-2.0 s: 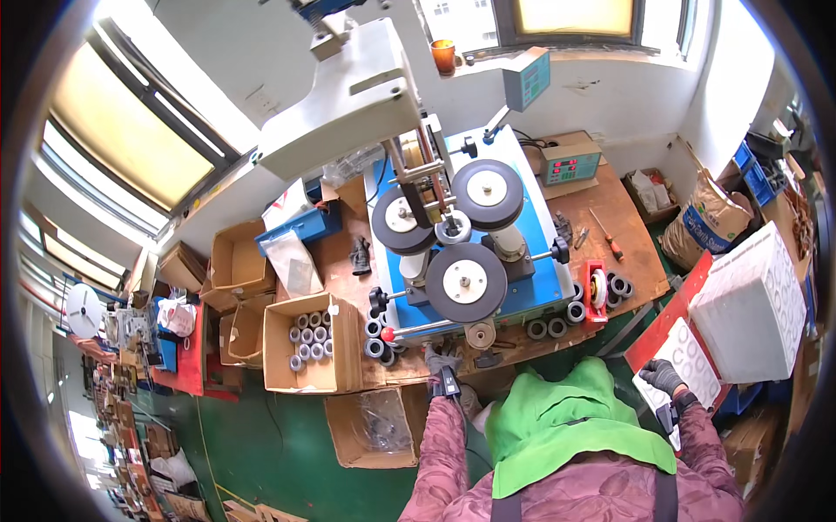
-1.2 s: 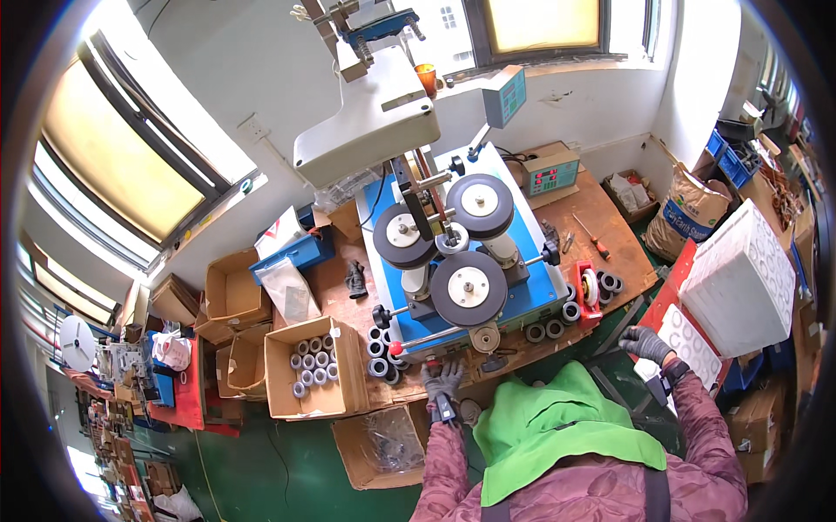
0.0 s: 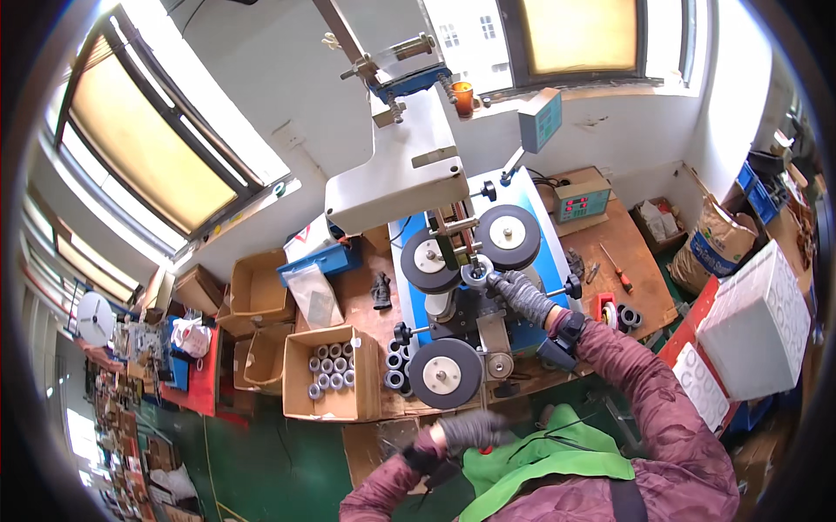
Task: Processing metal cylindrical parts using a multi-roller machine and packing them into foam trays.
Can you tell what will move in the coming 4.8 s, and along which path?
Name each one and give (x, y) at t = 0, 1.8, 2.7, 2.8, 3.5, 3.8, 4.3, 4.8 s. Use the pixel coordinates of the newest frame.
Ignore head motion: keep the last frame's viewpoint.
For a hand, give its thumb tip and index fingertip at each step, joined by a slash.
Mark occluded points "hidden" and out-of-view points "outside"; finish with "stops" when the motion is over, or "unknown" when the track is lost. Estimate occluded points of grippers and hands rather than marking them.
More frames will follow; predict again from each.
dark grey metal ring: hidden hidden (643, 321) (638, 319) (568, 312) (497, 323) (476, 279) (475, 275)
left hand: (507, 445)/(506, 433) (505, 433)/(507, 428) (412, 440)/(411, 439) (410, 450)/(407, 447) (418, 455)/(417, 453) (409, 449)/(409, 446) (376, 381)/(382, 372) (482, 293)/(490, 289)
right hand: (489, 277)/(485, 289) (583, 385)/(583, 392) (625, 349)/(641, 340) (621, 341)/(639, 330) (559, 334)/(568, 301) (499, 341)/(497, 308) (477, 293)/(482, 256) (481, 287)/(479, 253)

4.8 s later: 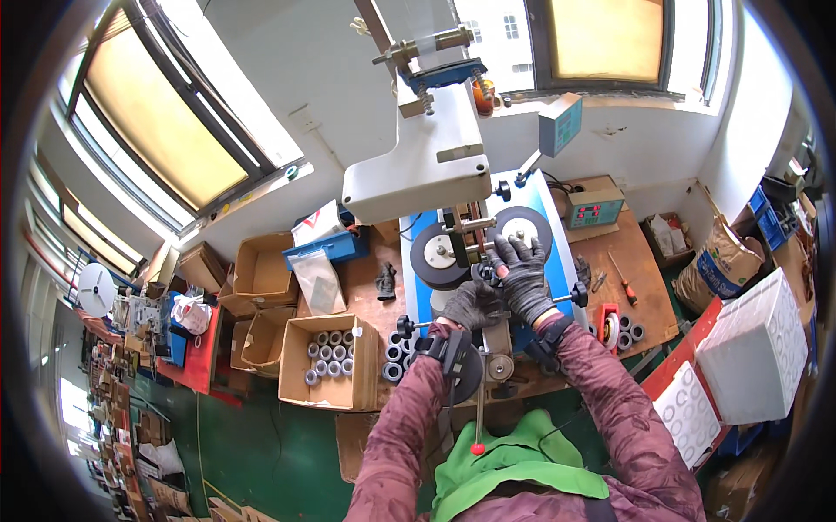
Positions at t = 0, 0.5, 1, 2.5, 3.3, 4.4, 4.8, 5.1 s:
swing roller with red-knob lever: (457, 371) (457, 371) (454, 340) (497, 310) (492, 319) stops
left hand: (490, 291)/(498, 287) (436, 300)/(447, 292) (439, 402)/(449, 408) (425, 341)/(417, 324) (428, 347)/(429, 334) (480, 298)/(479, 289) stops
right hand: (490, 284)/(491, 250) (511, 277)/(495, 257) (515, 275)/(497, 258) (555, 216)/(556, 200) (485, 226)/(484, 217) (520, 371)/(519, 361) (526, 363)/(524, 356) (524, 364)/(523, 357)

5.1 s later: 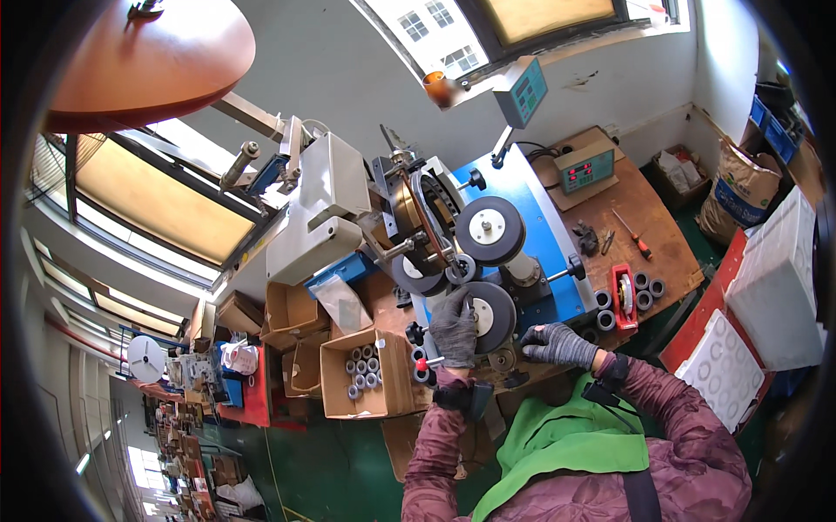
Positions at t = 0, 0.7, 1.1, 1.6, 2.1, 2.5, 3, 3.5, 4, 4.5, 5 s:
left hand: (467, 300)/(463, 290) (457, 283)/(452, 273) (460, 307)/(450, 299) (584, 348)/(577, 335) (561, 375)/(561, 373) (546, 396)/(546, 396) (472, 473)/(468, 472) (456, 441)/(454, 445) (468, 459)/(467, 461) (471, 446)/(473, 448) (409, 405)/(410, 400)
right hand: (526, 352)/(526, 344) (466, 248)/(466, 249) (456, 246)/(455, 242) (463, 241)/(458, 228) (469, 237)/(464, 224) (470, 243)/(467, 236) (463, 256)/(459, 242) (461, 255)/(460, 245) (464, 254)/(467, 246) (468, 251)/(470, 246) (471, 256)/(468, 245)

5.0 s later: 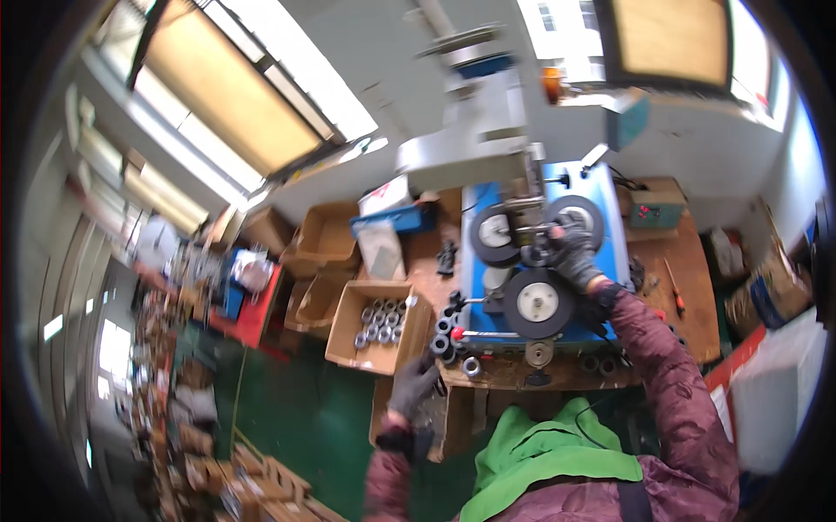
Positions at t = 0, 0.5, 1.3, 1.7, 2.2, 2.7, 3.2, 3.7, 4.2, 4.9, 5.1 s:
tape-wrapped silver metal ring: (472, 365) (472, 365) (472, 365) (472, 365) (472, 365) (472, 365) (472, 365) (473, 361) (457, 407) (358, 435) (335, 436)
small dark snips: hidden hidden hidden hidden hidden hidden hidden (571, 448) (526, 388) (414, 446) (393, 444)
clear film strip: hidden hidden hidden hidden hidden hidden hidden hidden (485, 394) (431, 425) (398, 426)
left hand: (435, 366)/(436, 362) (363, 348)/(359, 338) (223, 468)/(249, 493) (224, 465)/(258, 491) (214, 479)/(253, 505) (297, 452)/(322, 466) (536, 415)/(537, 401) (481, 376)/(487, 366) (461, 411)/(465, 400) (374, 436)/(375, 422) (352, 436)/(355, 422)
right hand: (550, 244)/(551, 233) (559, 233)/(562, 224) (557, 235)/(562, 227) (556, 236)/(560, 226) (556, 236)/(560, 227) (569, 230)/(573, 226) (531, 428)/(528, 420) (554, 449)/(552, 446) (503, 396)/(504, 392) (394, 466)/(379, 461) (367, 467)/(357, 463)

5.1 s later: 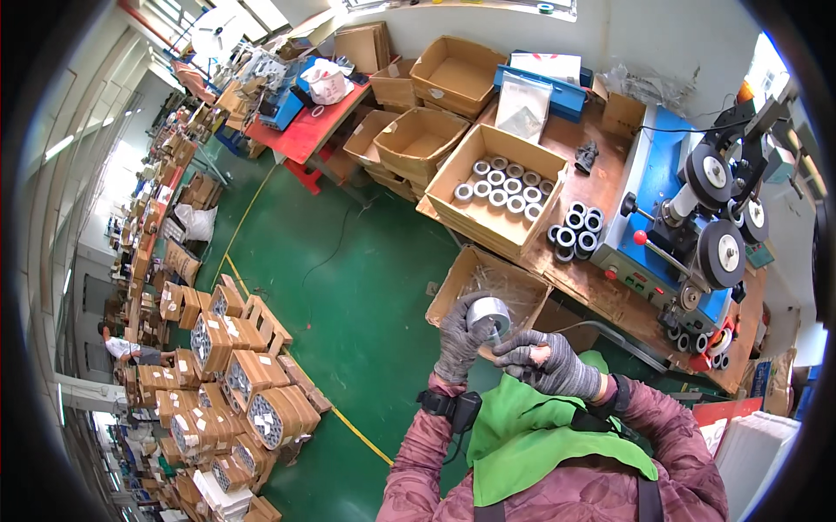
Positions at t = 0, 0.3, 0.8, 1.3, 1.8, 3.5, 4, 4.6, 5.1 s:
tape-wrapped silver metal ring: (487, 318) (472, 310) (471, 318) (436, 301) (429, 323) (496, 348) (618, 340) (633, 345) (638, 351)
small dark snips: (500, 341) (481, 336) (502, 264) (484, 263) hidden hidden (640, 315) stops
clear film strip: (594, 325) (572, 334) (508, 312) (456, 293) (476, 283) hidden hidden hidden hidden
left hand: (494, 321)/(487, 300) (481, 308)/(463, 283) (467, 322)/(459, 300) (443, 311)/(445, 303) (431, 327)/(432, 322) (484, 335)/(481, 336) (602, 334)/(596, 332) (617, 341)/(614, 336) (624, 346)/(618, 340)
right hand: (510, 373)/(501, 365) (487, 368)/(478, 362) (485, 282)/(475, 296) (465, 280)/(452, 287) (521, 266)/(515, 253) (640, 354)/(643, 353) (694, 358)/(698, 363) (693, 373)/(689, 375) (688, 363)/(676, 371)

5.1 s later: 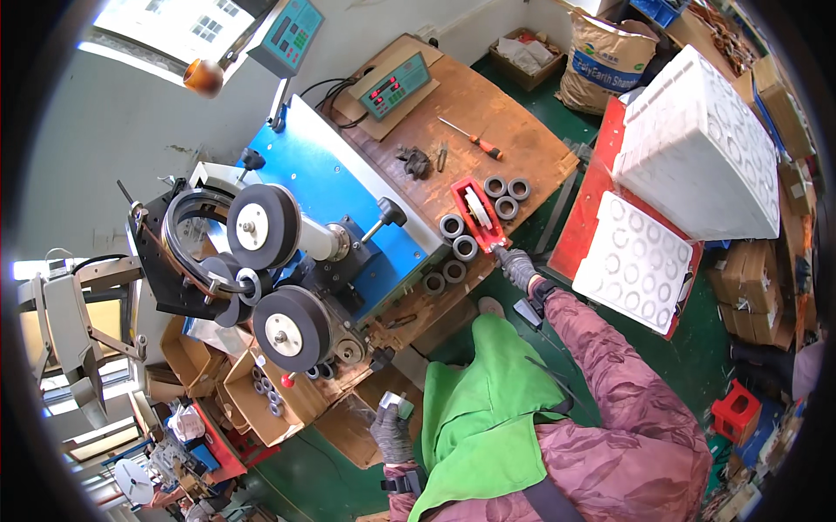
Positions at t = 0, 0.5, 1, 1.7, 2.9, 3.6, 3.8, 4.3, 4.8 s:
tape-wrapped silver metal ring: (396, 406) (400, 412) (395, 396) (389, 416) (397, 371) (392, 360) (400, 361) (416, 357) (411, 385)
short piece of adhesive tape: (496, 248) (498, 258) (453, 320) (409, 413) (396, 370) hidden hidden hidden hidden
left hand: (390, 408)/(392, 397) (399, 413)/(396, 403) (396, 401)/(396, 389) (391, 425)/(393, 406) (397, 406)/(385, 398) (411, 385)/(392, 356) (413, 381)/(403, 358) (424, 373)/(419, 358) (421, 394)/(414, 389)
right hand: (494, 248)/(498, 265) (498, 256)/(497, 266) (465, 320)/(469, 326) (418, 414)/(421, 384) (403, 360)/(394, 342) (404, 370)/(403, 361) (419, 360)/(412, 346) (430, 357)/(411, 324) (495, 236)/(501, 223)

